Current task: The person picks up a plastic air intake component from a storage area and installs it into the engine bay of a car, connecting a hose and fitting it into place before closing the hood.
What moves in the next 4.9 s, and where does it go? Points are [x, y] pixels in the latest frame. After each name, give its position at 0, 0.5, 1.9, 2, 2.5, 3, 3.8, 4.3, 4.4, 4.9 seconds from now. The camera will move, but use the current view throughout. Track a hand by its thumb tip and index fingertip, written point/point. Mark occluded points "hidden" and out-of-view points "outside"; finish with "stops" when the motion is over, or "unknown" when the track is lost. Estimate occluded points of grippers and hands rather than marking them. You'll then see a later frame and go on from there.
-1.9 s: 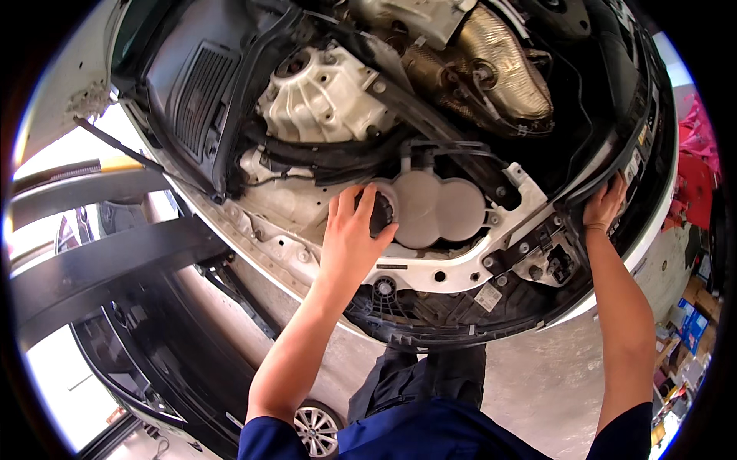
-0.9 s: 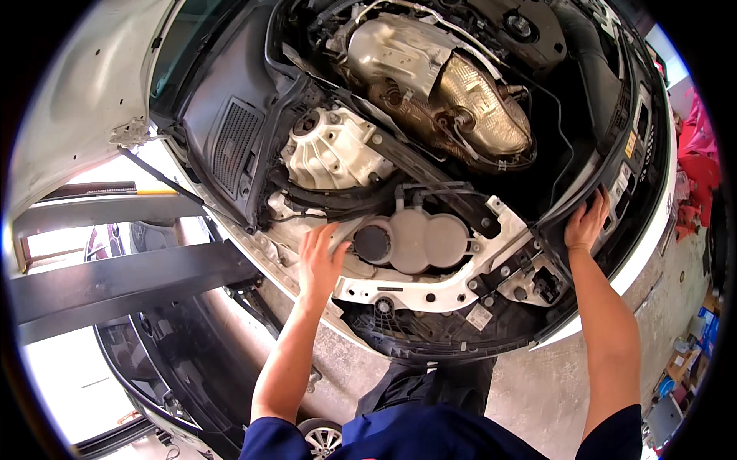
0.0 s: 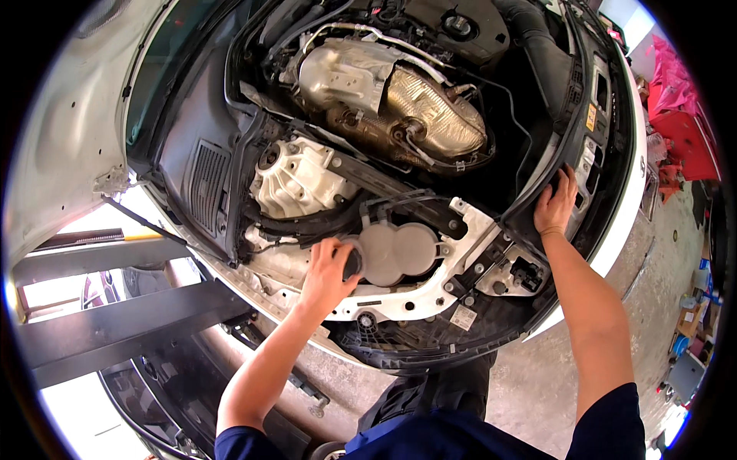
black round coolant reservoir cap: [349, 262] [352, 260] hidden hidden hidden hidden hidden hidden hidden [344, 278]
left hand: [355, 276]/[350, 247] [354, 276]/[346, 245] [369, 271]/[378, 231] [357, 285]/[381, 256] [343, 288]/[375, 281] [363, 287]/[391, 272] [363, 266]/[368, 239] [364, 268]/[368, 242] [370, 262]/[377, 236] [402, 334]/[385, 319]
right hand: [550, 186]/[560, 168] [547, 190]/[556, 171] [550, 191]/[560, 170] [542, 187]/[551, 167] [547, 184]/[556, 165] [549, 185]/[558, 167] [550, 185]/[560, 166] [548, 189]/[559, 170] [551, 188]/[564, 171] [554, 417]/[554, 416]

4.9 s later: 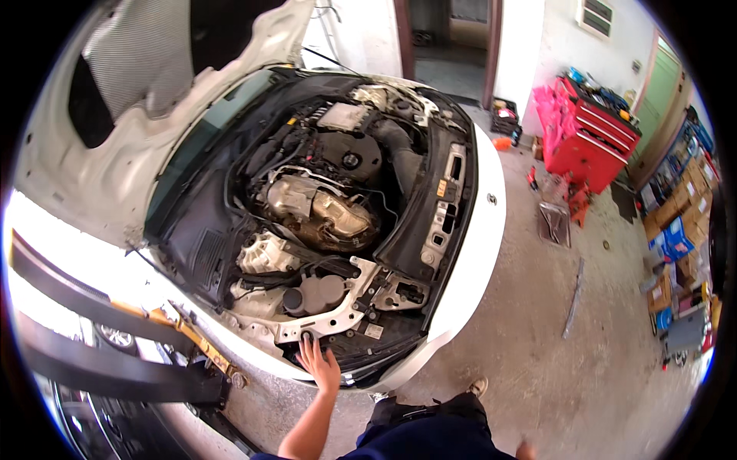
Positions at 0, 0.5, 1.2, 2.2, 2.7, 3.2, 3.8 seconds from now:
white car hood: [138, 92] [138, 92] [138, 92] hidden [120, 85] [113, 80] [133, 62]
left hand: [324, 355]/[310, 342] [342, 409]/[333, 403] [334, 383]/[328, 381] unknown
right hand: [515, 427]/[517, 427] [545, 384]/[544, 390] [503, 452]/outside [475, 402]/[474, 408] [462, 370]/[462, 375] [474, 379]/[475, 382] [495, 372]/[494, 377]

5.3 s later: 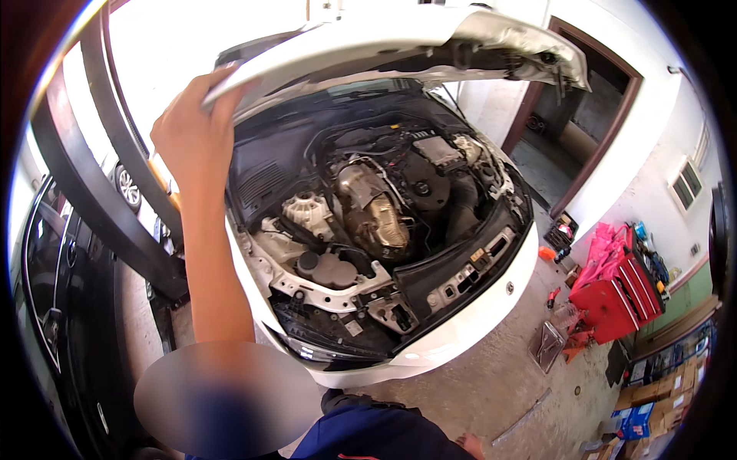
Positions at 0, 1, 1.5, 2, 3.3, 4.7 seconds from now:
white car hood: [391, 52] [297, 62] [370, 67] [431, 80] [386, 202] [386, 202]
left hand: [245, 82]/[229, 73] [183, 142]/[183, 129] unknown
right hand: [466, 431]/[463, 433] [455, 448]/[450, 450] outside [514, 380]/[509, 385] [578, 321]/[576, 324] [500, 133]/[503, 136]

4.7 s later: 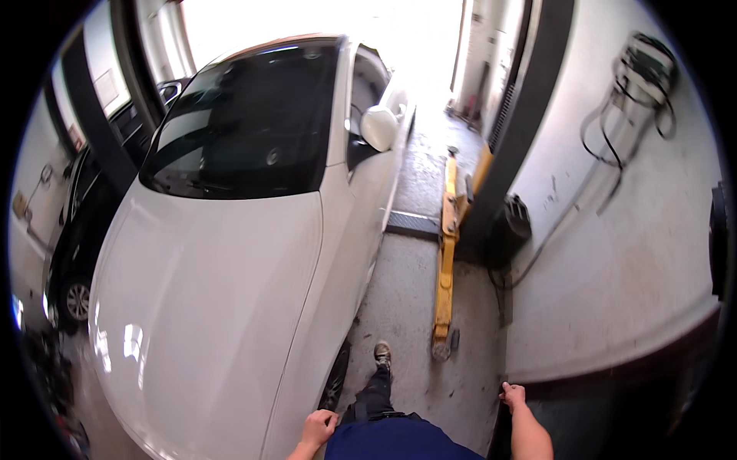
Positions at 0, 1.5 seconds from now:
small black and silver car key: [503, 388] [463, 147]
left hand: [337, 415]/[336, 414] [399, 182]/[397, 186]
right hand: [503, 384]/[502, 392] [459, 148]/[461, 152]

